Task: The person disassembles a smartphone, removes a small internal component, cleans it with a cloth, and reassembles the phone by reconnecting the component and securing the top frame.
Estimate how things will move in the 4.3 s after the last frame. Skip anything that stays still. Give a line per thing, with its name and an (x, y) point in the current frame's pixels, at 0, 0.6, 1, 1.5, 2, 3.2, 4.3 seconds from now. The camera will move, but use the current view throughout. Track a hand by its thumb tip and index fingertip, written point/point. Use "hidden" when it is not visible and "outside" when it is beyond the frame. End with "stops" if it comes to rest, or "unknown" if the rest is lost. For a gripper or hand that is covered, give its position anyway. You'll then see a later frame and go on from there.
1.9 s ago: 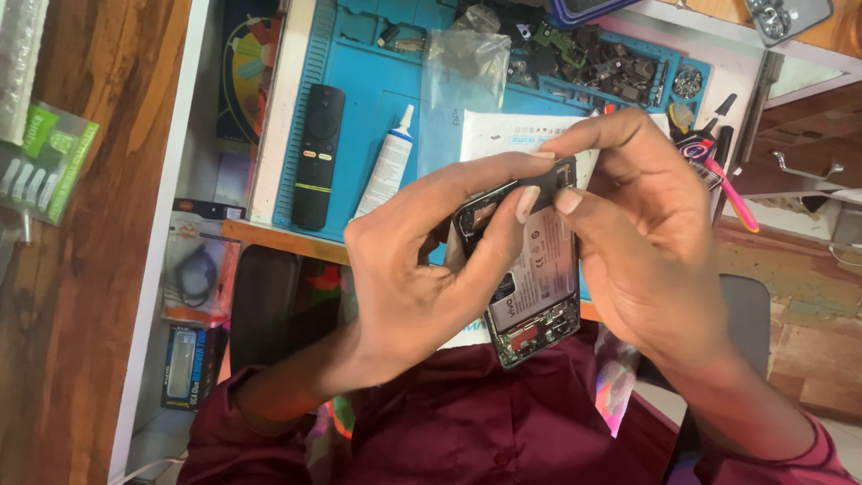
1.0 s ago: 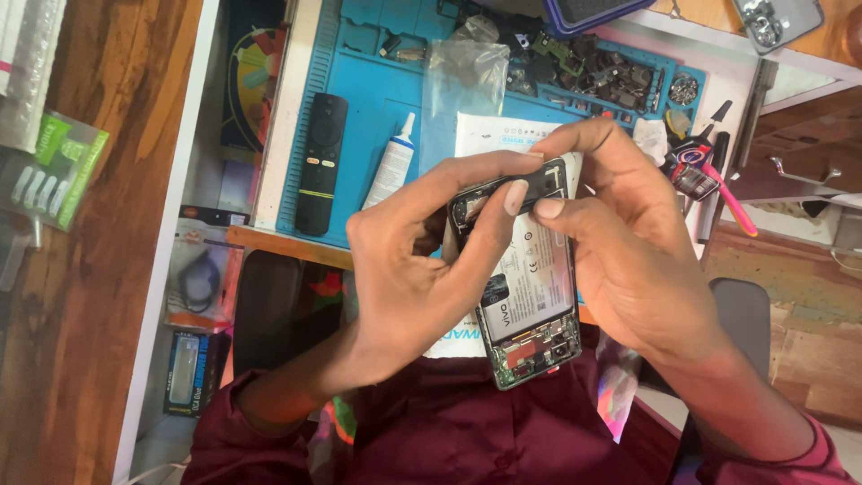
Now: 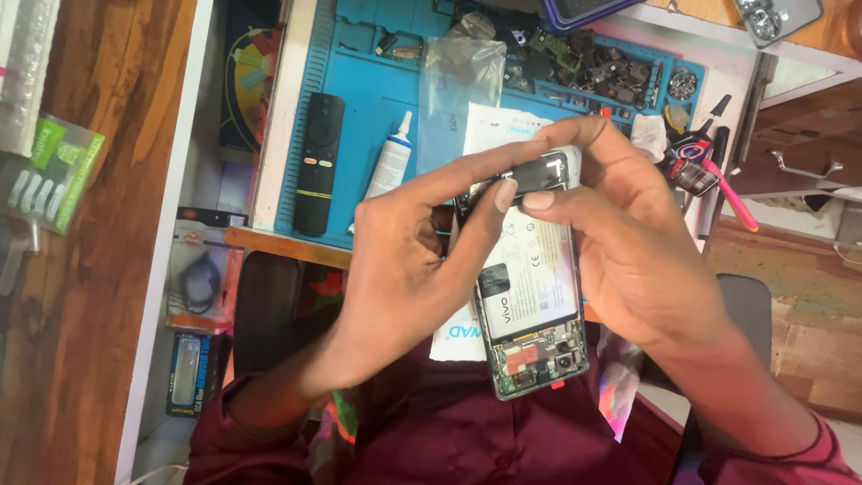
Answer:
white packaging sleeve with blue print: (512, 135) (522, 145) (531, 134) (534, 133) (536, 139) (532, 141) (524, 144)
left hand: (505, 194)/(529, 146) (512, 204)/(541, 152) (499, 186)/(540, 139) (496, 214)/(536, 145) (507, 232)/(540, 150) stops
right hand: (542, 202)/(549, 143) (547, 206)/(557, 148) (546, 204)/(565, 154) (543, 208)/(569, 156) (537, 217)/(574, 159) (531, 225)/(577, 169) (538, 226)/(558, 165)

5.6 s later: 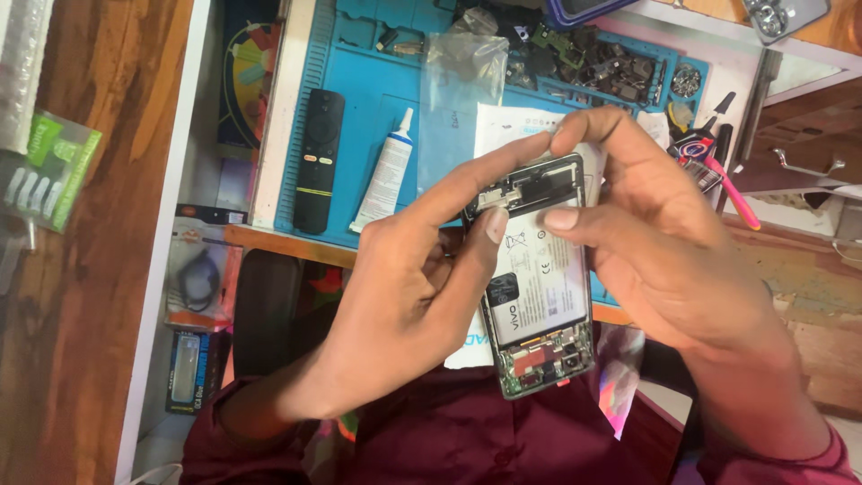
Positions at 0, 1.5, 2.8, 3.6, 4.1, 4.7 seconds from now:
opened Vivo smartphone: (533, 278) (536, 278) (545, 281) (542, 281) (558, 281) (559, 270)
white packaging sleeve with blue print: (525, 132) (575, 120) (586, 125) (584, 126) (587, 118) (577, 118)
left hand: (501, 222)/(529, 143) (490, 204)/(515, 141) (511, 224)/(522, 153) (490, 223)/(517, 165) (495, 226)/(531, 151) (508, 233)/(537, 156)
right hand: (557, 221)/(556, 150) (572, 212)/(593, 144) (585, 215)/(603, 155) (576, 214)/(597, 158) (590, 209)/(610, 154) (554, 200)/(591, 161)

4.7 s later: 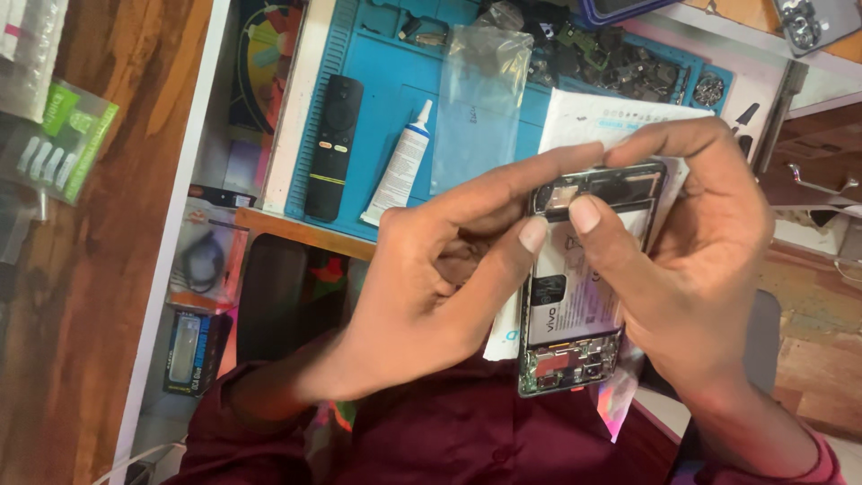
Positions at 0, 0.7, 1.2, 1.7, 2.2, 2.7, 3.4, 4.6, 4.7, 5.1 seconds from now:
opened Vivo smartphone: (585, 278) (591, 280) (584, 278) (584, 278) (581, 278) (582, 282) (583, 280) (567, 283) stops
white packaging sleeve with blue print: (617, 124) (627, 123) (622, 126) (626, 126) (624, 131) (627, 133) (627, 133) (610, 150) stops
left hand: (535, 236)/(571, 160) (521, 255)/(582, 152) (519, 249)/(570, 153) (524, 256)/(573, 153) (529, 246)/(568, 164) (532, 222)/(567, 168) (526, 251)/(572, 160) (529, 229)/(557, 181) (530, 229)/(556, 182) (530, 235)/(555, 190)
right hand: (585, 206)/(625, 169) (590, 207)/(631, 162) (585, 208)/(627, 167) (586, 209)/(631, 169) (585, 214)/(630, 169) (584, 213)/(632, 169) (583, 214)/(630, 174) (564, 222)/(619, 183) stops

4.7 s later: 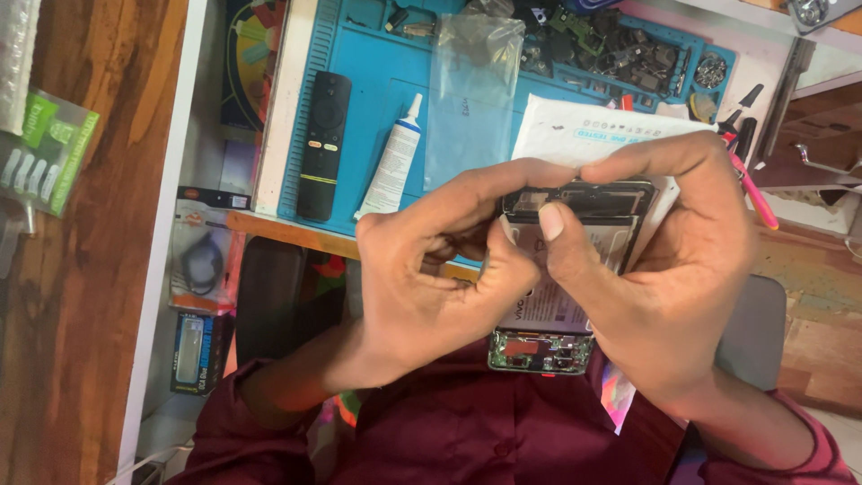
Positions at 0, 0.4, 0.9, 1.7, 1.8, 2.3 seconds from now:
white packaging sleeve with blue print: (599, 136) (601, 138) (602, 133) (590, 120) (579, 117) (577, 121)
left hand: (519, 222)/(544, 172) (520, 228)/(543, 180) (503, 219)/(550, 165) (530, 238)/(553, 155) (536, 232)/(555, 146) (524, 220)/(545, 156)
right hand: (554, 215)/(610, 171) (554, 215)/(605, 170) (558, 211)/(606, 166) (561, 196)/(596, 154) (572, 174)/(585, 146) (620, 172)/(593, 156)

